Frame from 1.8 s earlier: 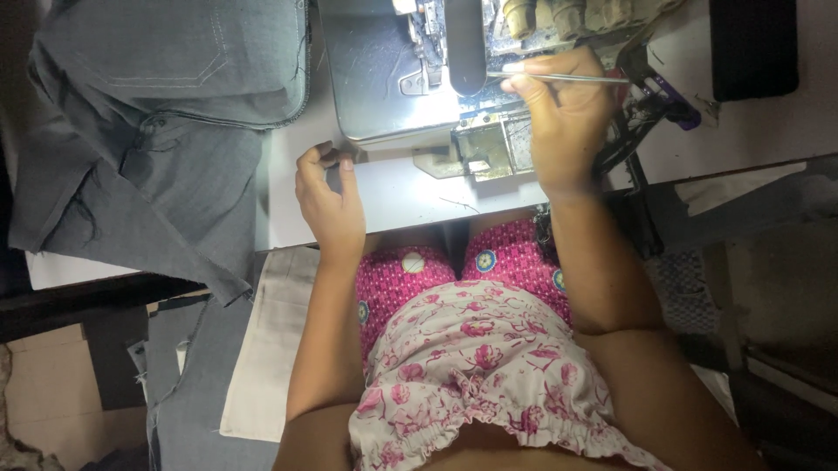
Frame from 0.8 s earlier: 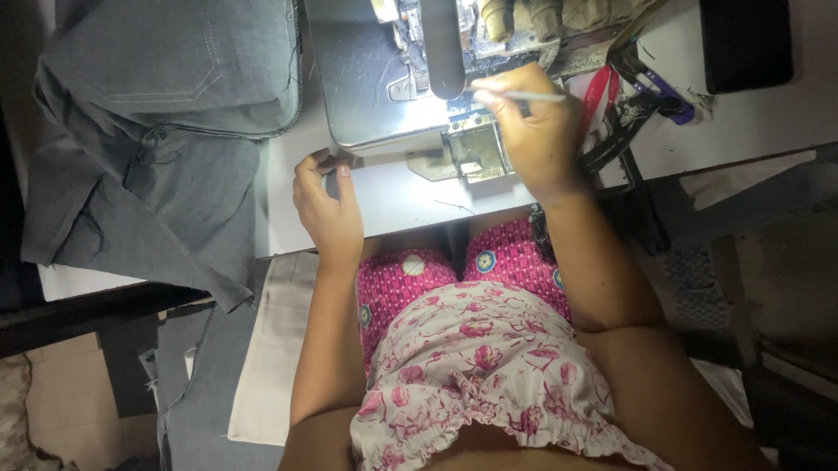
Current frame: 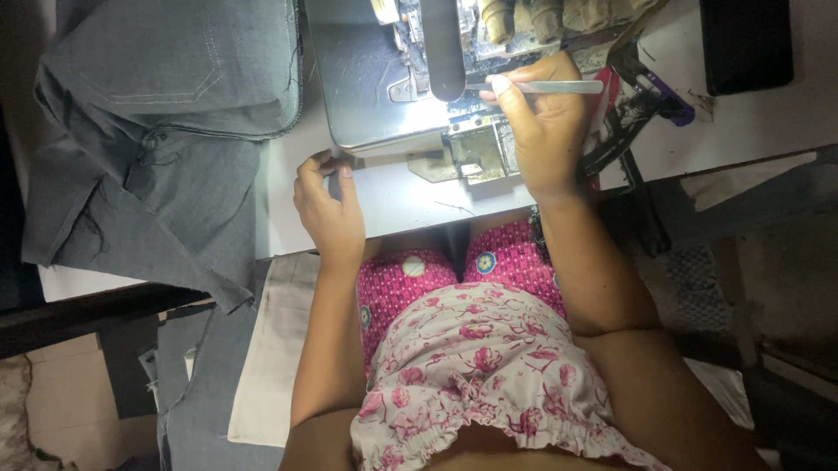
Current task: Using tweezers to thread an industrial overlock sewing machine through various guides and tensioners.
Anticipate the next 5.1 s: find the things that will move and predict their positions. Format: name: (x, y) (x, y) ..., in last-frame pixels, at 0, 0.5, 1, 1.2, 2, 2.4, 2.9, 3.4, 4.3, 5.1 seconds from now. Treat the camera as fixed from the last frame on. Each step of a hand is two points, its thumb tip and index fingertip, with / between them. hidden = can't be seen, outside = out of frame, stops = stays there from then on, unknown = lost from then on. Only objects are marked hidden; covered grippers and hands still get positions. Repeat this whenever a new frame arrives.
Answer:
metal tweezers: (537, 86) (539, 88) (539, 90) (538, 88) (538, 91) (537, 93) (534, 96) (537, 100) (510, 106) (547, 105)
left hand: (341, 172)/(327, 157) (343, 172)/(328, 157) (343, 172)/(329, 159) (343, 172)/(329, 157) (344, 172)/(329, 158) (343, 173)/(330, 158) (343, 173)/(329, 157) (334, 175)/(323, 162) (437, 123)/(419, 91) (452, 126)/(427, 102)
right hand: (500, 80)/(514, 81) (500, 77)/(512, 81) (504, 83)/(515, 86) (503, 81)/(516, 82) (500, 80)/(513, 83) (494, 82)/(512, 85) (493, 87)/(508, 84) (490, 85)/(504, 85) (473, 90)/(486, 87) (503, 87)/(517, 96)

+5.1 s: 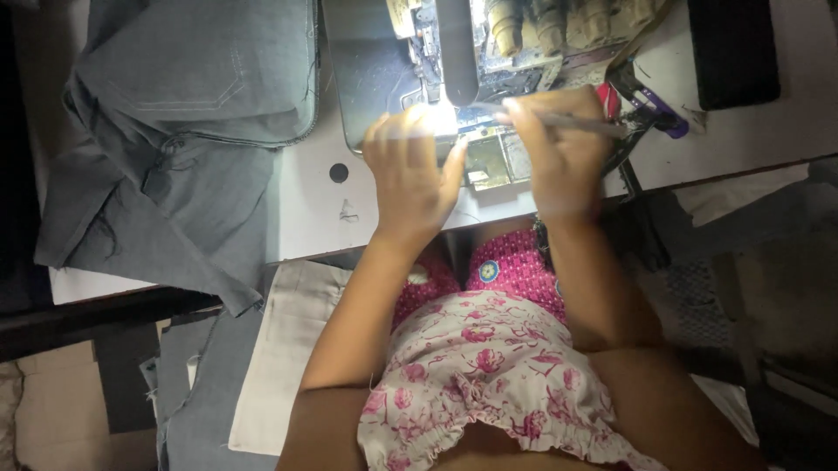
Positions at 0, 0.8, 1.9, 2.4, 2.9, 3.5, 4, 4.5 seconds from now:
metal tweezers: (550, 118) (513, 136) (522, 118) (519, 126) (551, 178) (545, 155) (552, 162) (564, 210)
thin sewing thread: hidden (461, 132) (462, 124) (465, 129) (490, 157) (495, 170) (490, 164) (500, 230)
left hand: (459, 138)/(437, 115) (458, 138)/(449, 143) (456, 130)/(446, 136) (457, 131)/(448, 133) (472, 154)/(469, 145) (472, 182)/(476, 180) (461, 166)/(453, 168) (493, 245)/(499, 227)
right hand: (509, 101)/(522, 109) (470, 111)/(493, 109) (481, 104)/(498, 106) (482, 98)/(491, 105) (530, 146)/(509, 171) (511, 156)/(515, 173) (538, 147)/(519, 163) (503, 224)/(512, 229)

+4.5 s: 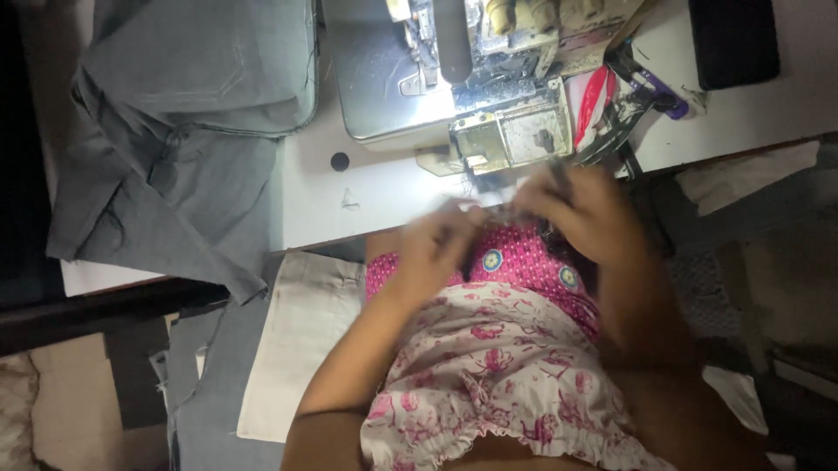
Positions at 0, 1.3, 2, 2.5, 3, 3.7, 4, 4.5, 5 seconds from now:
metal tweezers: (558, 186) (510, 141) (513, 130) (506, 131) (608, 157) (580, 175) hidden hidden hidden
black smartphone: (735, 41) (735, 41) (735, 41) (735, 41) (735, 41) (735, 41) (735, 41) (735, 41) (801, 35)
thin sewing thread: (495, 208) (459, 140) (458, 135) (458, 139) (458, 125) (470, 123) (466, 127) (473, 134) (471, 126)
left hand: (488, 224)/(494, 206) (452, 126)/(443, 157) (449, 129)/(448, 122) (456, 136)/(452, 132) (434, 126)/(433, 138) (450, 122)/(451, 127) (449, 126)/(449, 133) (458, 133)/(458, 138) (454, 132)/(456, 143)
right hand: (498, 201)/(507, 207) (461, 148)/(464, 139) (465, 135)/(468, 133) (461, 141)/(462, 140) (561, 144)/(566, 143) (529, 158)/(543, 151) unknown

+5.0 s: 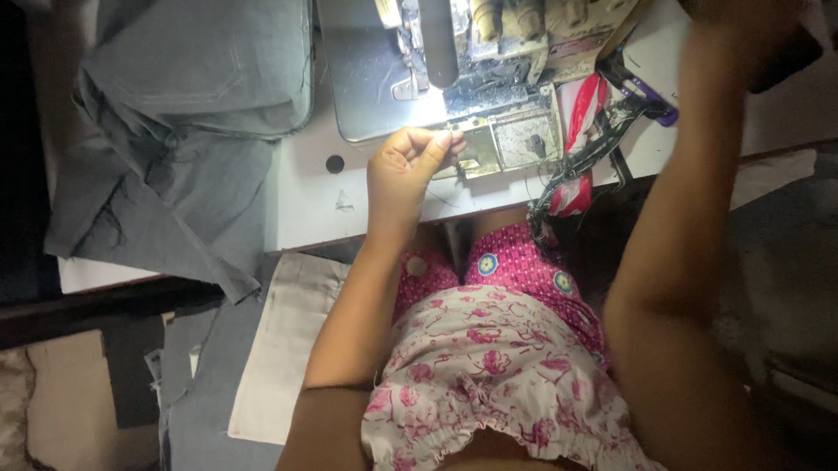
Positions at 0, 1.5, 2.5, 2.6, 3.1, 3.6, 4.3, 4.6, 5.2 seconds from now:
metal tweezers: hidden (535, 159) (512, 128) (512, 127) (507, 131) stops
black smartphone: (783, 50) (721, 30) stops
thin sewing thread: (463, 133) (443, 131) (469, 90) (469, 90) hidden hidden hidden hidden hidden
left hand: (447, 139)/(449, 150) (434, 125)/(446, 138) (343, 164)/(347, 176) (344, 164)/(348, 176) (347, 163)/(351, 177) stops
right hand: outside (506, 148)/(535, 156) (490, 98)/(498, 118) (491, 96)/(499, 116) (483, 106)/(489, 123) stops

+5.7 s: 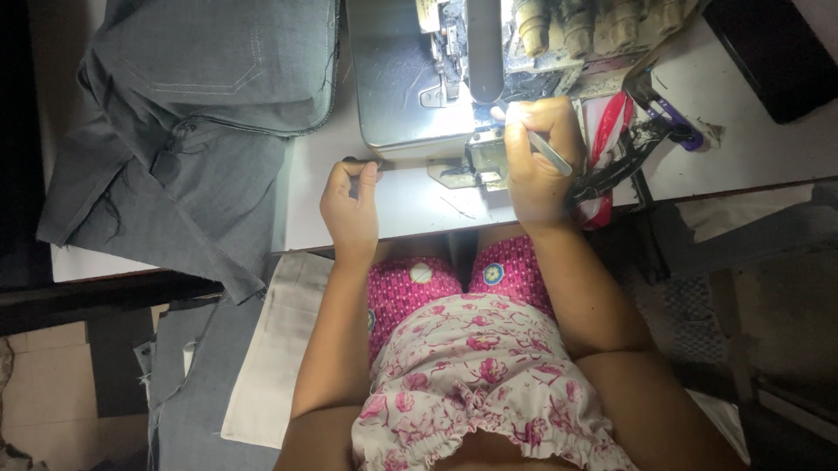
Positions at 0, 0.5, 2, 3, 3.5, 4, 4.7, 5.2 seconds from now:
metal tweezers: (538, 143) (536, 140) (533, 136) (539, 136) (637, 248) (590, 261) (702, 257) (528, 183)
left hand: (370, 160)/(371, 177) (370, 161)/(372, 176) (372, 160)/(372, 176) (377, 169)/(365, 160) (469, 141)/(474, 145) (503, 237)/(520, 205) (466, 232)/(469, 237) (482, 169)/(462, 188)
right hand: (514, 112)/(520, 132) (514, 111)/(519, 131) (507, 106)/(515, 125) (513, 107)/(526, 124) (580, 214)/(572, 224) (537, 272)/(542, 288) (654, 250)/(662, 258) (481, 192)/(475, 154)

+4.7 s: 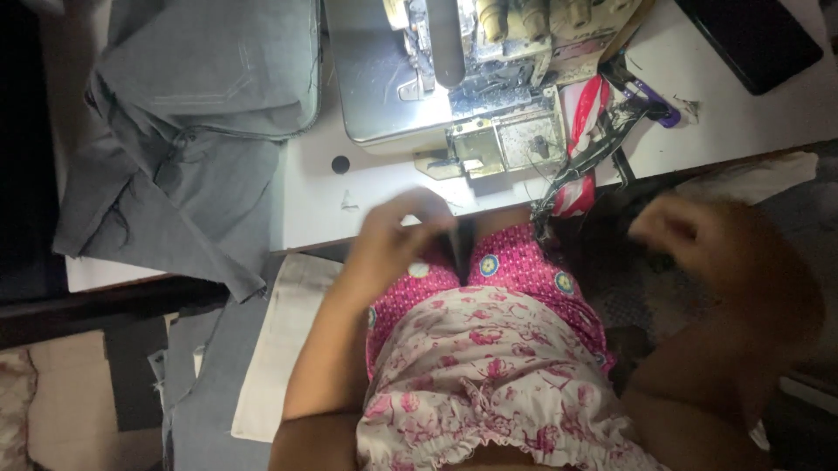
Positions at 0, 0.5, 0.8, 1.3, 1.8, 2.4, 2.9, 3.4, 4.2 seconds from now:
metal tweezers: (681, 230) (503, 167) (505, 152) (508, 136) (502, 139) (501, 133) (565, 154) (578, 169) (514, 173)
thin sewing thread: hidden (453, 143) (451, 145) (444, 142) (442, 135) (446, 132) (445, 127) (453, 115) (449, 122)
left hand: (448, 218)/(451, 223) (456, 155)/(438, 174) (446, 136)/(439, 158) (444, 145)/(435, 134) (428, 124)/(438, 144) (448, 134)/(436, 131) (424, 125)/(420, 139) (437, 119)/(435, 132) (439, 118)/(442, 130)
right hand: (634, 226)/(644, 235) (459, 179)/(449, 142) (460, 152)/(456, 140) (451, 134)/(453, 132) (452, 136)/(452, 134) (452, 134)/(452, 130) (597, 101)/(569, 123) (526, 155)/(550, 157) (480, 149)/(489, 164)

